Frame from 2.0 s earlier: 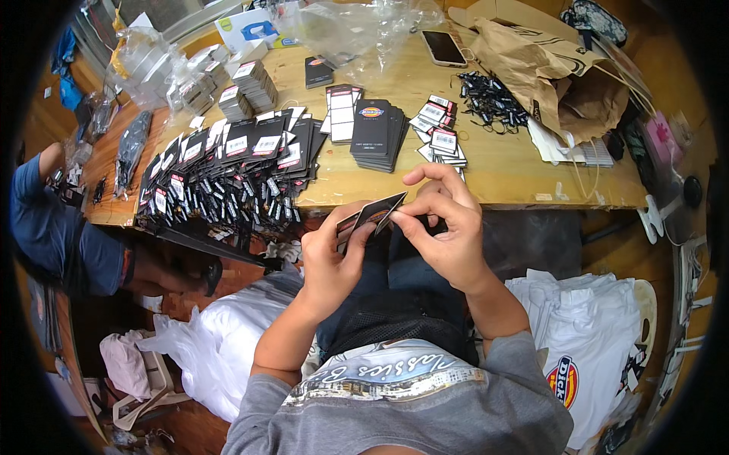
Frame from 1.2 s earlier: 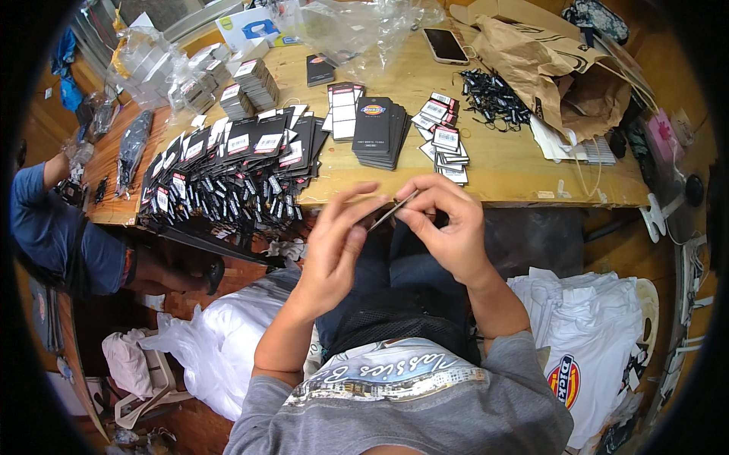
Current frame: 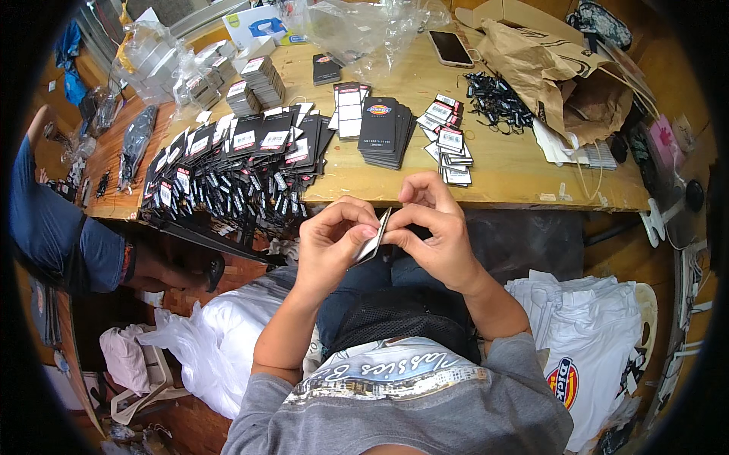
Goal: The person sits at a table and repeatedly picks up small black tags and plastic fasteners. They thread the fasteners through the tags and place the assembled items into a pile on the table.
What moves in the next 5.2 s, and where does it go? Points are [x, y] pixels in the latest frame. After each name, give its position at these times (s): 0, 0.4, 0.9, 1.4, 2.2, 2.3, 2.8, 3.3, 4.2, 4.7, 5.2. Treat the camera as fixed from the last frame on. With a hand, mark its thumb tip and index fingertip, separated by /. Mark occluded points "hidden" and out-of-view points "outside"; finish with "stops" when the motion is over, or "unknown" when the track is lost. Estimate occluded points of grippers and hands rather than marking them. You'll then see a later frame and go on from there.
black hang tag set with barcode label: [375, 235] [357, 227] [369, 233] [392, 244] [382, 260] [381, 261] [405, 247] [414, 248] [186, 139] [218, 147] [218, 147]
black string fastener: [394, 233] [409, 226] [403, 229] [411, 229] [402, 237] [402, 238] [420, 204] [398, 189] hidden hidden hidden
long white tag: [350, 111] [350, 111] [350, 111] [350, 111] [350, 111] [350, 111] [350, 111] [350, 111] [350, 111] [355, 114] [346, 97]
left hand: [373, 230]/[374, 219] [343, 218]/[340, 217] [355, 225]/[354, 222] [386, 232]/[396, 218] [389, 237]/[389, 215] [388, 236]/[388, 217] [416, 265]/[398, 205] [418, 232]/[427, 216] [184, 133]/[193, 121] [354, 122]/[344, 88] [341, 80]/[337, 61]
right hand: [386, 236]/[396, 224] [420, 232]/[419, 228] [416, 228]/[410, 219] [422, 231]/[422, 219] [414, 235]/[414, 230] [414, 234]/[414, 230] [430, 194]/[427, 190] [400, 176]/[400, 172] [253, 211]/[244, 212] [394, 137]/[388, 95] [385, 120]/[384, 88]

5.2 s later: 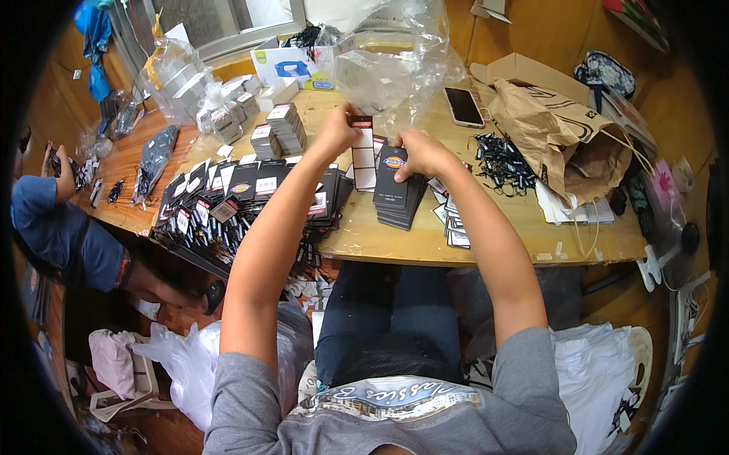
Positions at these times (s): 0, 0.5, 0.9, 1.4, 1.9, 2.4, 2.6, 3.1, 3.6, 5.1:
long white tag: [363, 154] [388, 189] [392, 169] [385, 241] [412, 268] [409, 299] [401, 302] [429, 275] [461, 241] [361, 273]
black Dickies tag: [392, 173] [399, 148] [407, 158] [383, 192] [419, 226] [422, 255] [412, 258] [455, 239] [491, 207] [379, 274]
small barcode tag: hidden [454, 168] [454, 168] [455, 170] [417, 211] [418, 244] [409, 247] [456, 225] [494, 195] [401, 265]
black string fastener: hidden hidden hidden hidden hidden hidden [507, 162] [514, 138] [516, 157] hidden
left hand: [359, 135]/[356, 115] [393, 125]/[391, 120] [393, 154]/[389, 153] [367, 174]/[364, 159] [407, 205]/[404, 189] [408, 238]/[404, 221] [401, 242]/[399, 226] [449, 215]/[442, 194] [490, 187]/[491, 186] [388, 265]/[379, 252]
right hand: [398, 178]/[399, 146] [408, 112]/[411, 108] [446, 153]/[464, 150] [457, 165]/[459, 155] [416, 193]/[423, 186] [493, 180]/[502, 174] [505, 162]/[507, 165] [519, 135]/[517, 131] [509, 181]/[508, 173] [414, 265]/[419, 258]

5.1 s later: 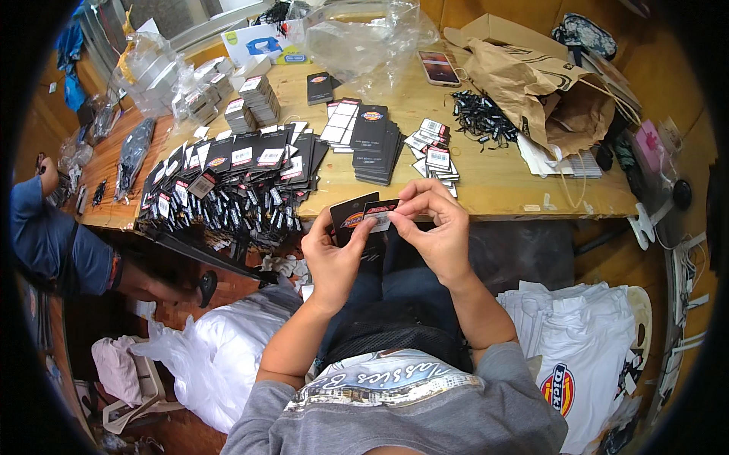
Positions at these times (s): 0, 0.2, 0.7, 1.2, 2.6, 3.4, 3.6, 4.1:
long white tag: [339, 227] [339, 233] hidden hidden [349, 262] [360, 273] [376, 249] [376, 253]
black Dickies tag: [357, 223] [356, 224] [370, 228] [371, 229] [387, 237] [381, 255] stops
small barcode tag: [380, 215] [384, 216] [387, 219] [385, 220] [390, 239] [383, 252] [385, 243] [384, 246]
left hand: [369, 220]/[359, 208] [370, 222]/[358, 211] [375, 231]/[367, 217] [373, 235]/[365, 220] [353, 240]/[362, 218] [359, 246]/[366, 240] [364, 252]/[368, 243] [364, 255]/[367, 245]
right hand: [395, 218]/[400, 210] [393, 219]/[399, 216] [398, 223]/[403, 221] [391, 222]/[396, 221] [389, 245]/[399, 240] [384, 256]/[400, 246] stops

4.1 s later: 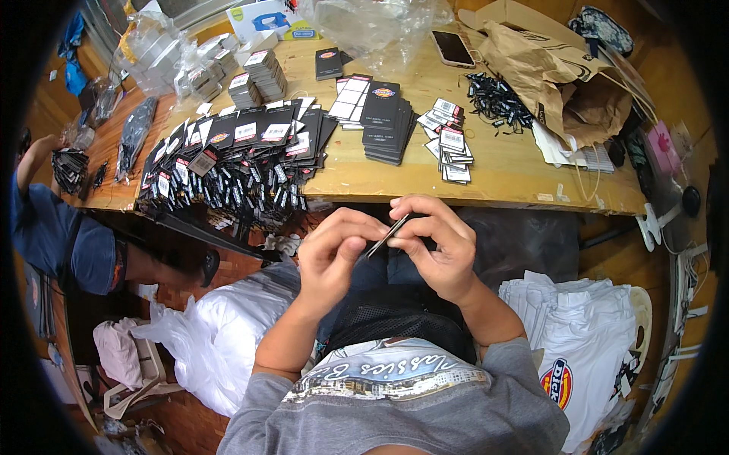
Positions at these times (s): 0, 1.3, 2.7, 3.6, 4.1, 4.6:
long white tag: [385, 237] [366, 251] [368, 267] [368, 271] [388, 285] [407, 297]
black Dickies tag: [388, 234] [385, 247] [389, 254] [381, 265] [397, 263] [411, 260]
small barcode tag: [394, 230] [385, 245] hidden hidden hidden [414, 247]
black string fastener: hidden [368, 238] [395, 240] [394, 240] [399, 243] [407, 198]
left hand: [373, 239]/[376, 228] [359, 231]/[350, 225] [365, 242]/[364, 227] [382, 246]/[376, 222] [391, 244]/[386, 220] [414, 243]/[418, 220]
right hand: [391, 241]/[406, 231] [390, 251]/[393, 248] [405, 239]/[399, 229] [406, 235]/[397, 228] [410, 242]/[404, 235] [418, 192]/[417, 186]

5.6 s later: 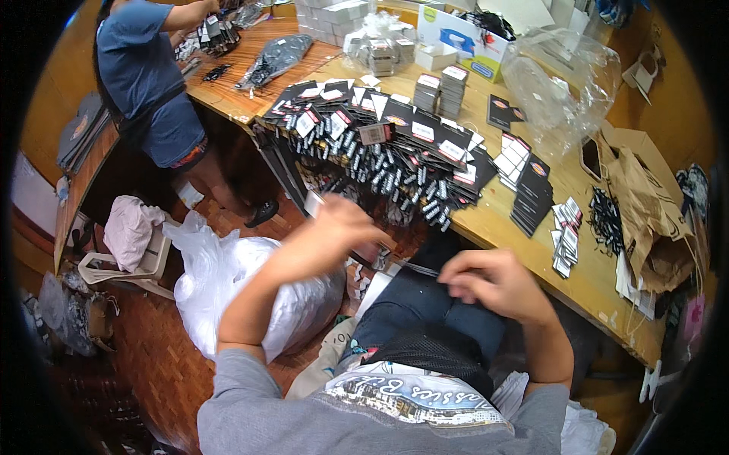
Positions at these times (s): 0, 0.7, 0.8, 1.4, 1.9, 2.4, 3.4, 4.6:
black Dickies tag: [347, 233] [293, 92] [303, 91] [311, 93] hidden hidden hidden hidden
long white tag: [513, 157] [513, 157] [513, 157] [513, 157] [513, 157] [513, 157] [529, 175] [510, 265]
black Dickies tag: [533, 180] [533, 180] [533, 180] [533, 180] [533, 180] [533, 180] [567, 175] [546, 277]
left hand: [354, 243]/[382, 238] [298, 83]/[291, 72] [304, 84]/[291, 81] [313, 76]/[307, 78] [371, 138]/[372, 122] [504, 145]/[496, 135] [562, 149]/[560, 143] [539, 263]/[540, 247]
right hand: [461, 277]/[446, 279] [295, 203]/[285, 189] [316, 215]/[306, 203] unknown

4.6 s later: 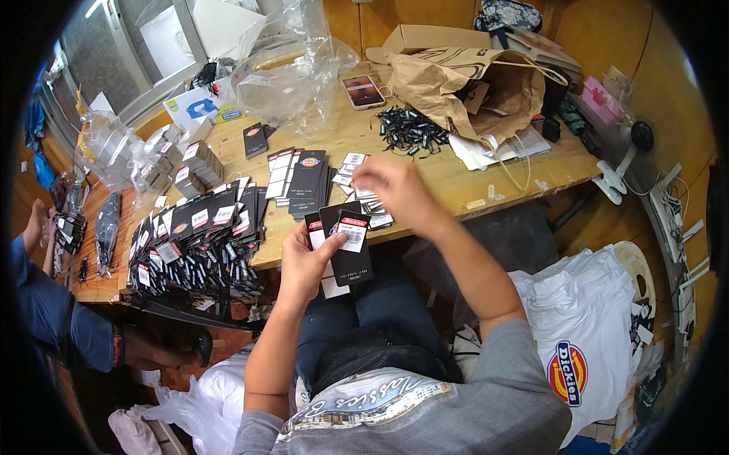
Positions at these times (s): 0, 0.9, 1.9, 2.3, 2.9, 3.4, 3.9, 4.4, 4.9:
long white tag: [325, 257] [321, 267] [317, 304] [323, 311] [280, 293] [293, 294] [311, 286] [317, 292] [312, 288]
black Dickies tag: [347, 245] [345, 258] [332, 303] [333, 310] [287, 289] [296, 286] [312, 284] [317, 286] [321, 287]
small barcode tag: [352, 232] [348, 243] [346, 292] [348, 295] [307, 273] [318, 271] [332, 275] [328, 281] [329, 285]
black string fastener: hidden [418, 85] [375, 249] [373, 225] [324, 265] hidden hidden hidden hidden
left hand: [342, 236]/[335, 222] [341, 247]/[337, 225] [337, 294]/[339, 284] [337, 299]/[338, 294] [300, 280]/[288, 265] [310, 286]/[302, 268] [319, 290]/[316, 264] [317, 295]/[312, 276] [309, 288]/[307, 269]
right hand: [366, 178]/[365, 171] [421, 89]/[418, 82] [395, 242]/[387, 235] [388, 208]/[387, 207] [329, 265]/[325, 258] [329, 273]/[332, 269] [339, 269]/[344, 264] [336, 284]/[343, 278] [337, 290]/[342, 283]

